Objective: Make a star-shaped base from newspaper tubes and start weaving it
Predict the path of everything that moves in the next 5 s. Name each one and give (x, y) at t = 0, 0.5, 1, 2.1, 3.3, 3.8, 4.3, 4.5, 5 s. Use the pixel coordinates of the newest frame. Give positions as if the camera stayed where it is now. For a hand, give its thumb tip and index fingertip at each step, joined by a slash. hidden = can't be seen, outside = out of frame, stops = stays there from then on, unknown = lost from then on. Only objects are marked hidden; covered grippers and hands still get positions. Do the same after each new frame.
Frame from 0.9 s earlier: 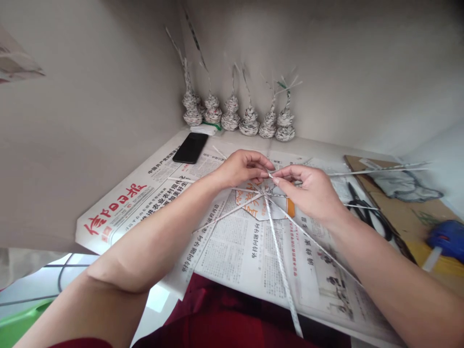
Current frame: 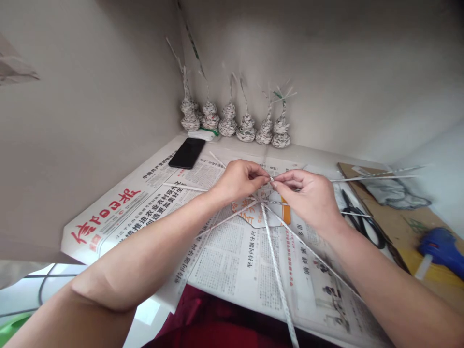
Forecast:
folded newspaper weaving tube: (343, 180) (342, 181) (343, 181) (344, 188) stops
left hand: (269, 180)/(270, 181) (269, 181)/(272, 182) (273, 186)/(273, 184) (270, 178)/(265, 181) (251, 170)/(244, 182) (259, 176)/(253, 185) (261, 184)/(256, 189) (262, 184)/(254, 189) (266, 175)/(254, 186)
right hand: (273, 183)/(273, 181) (274, 184)/(272, 181) (277, 184)/(270, 181) (278, 183)/(274, 181) (273, 186)/(267, 184) (273, 186)/(267, 184) (269, 187)/(262, 183) (270, 187)/(262, 182) (273, 186)/(265, 182)

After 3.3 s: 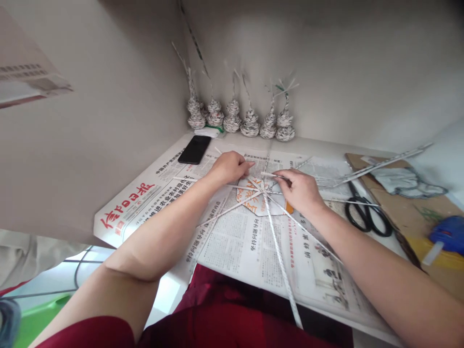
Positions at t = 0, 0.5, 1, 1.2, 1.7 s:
left hand: (254, 163)/(248, 175) (261, 168)/(256, 177) (264, 176)/(259, 180) (264, 175)/(257, 180) (267, 166)/(257, 178)

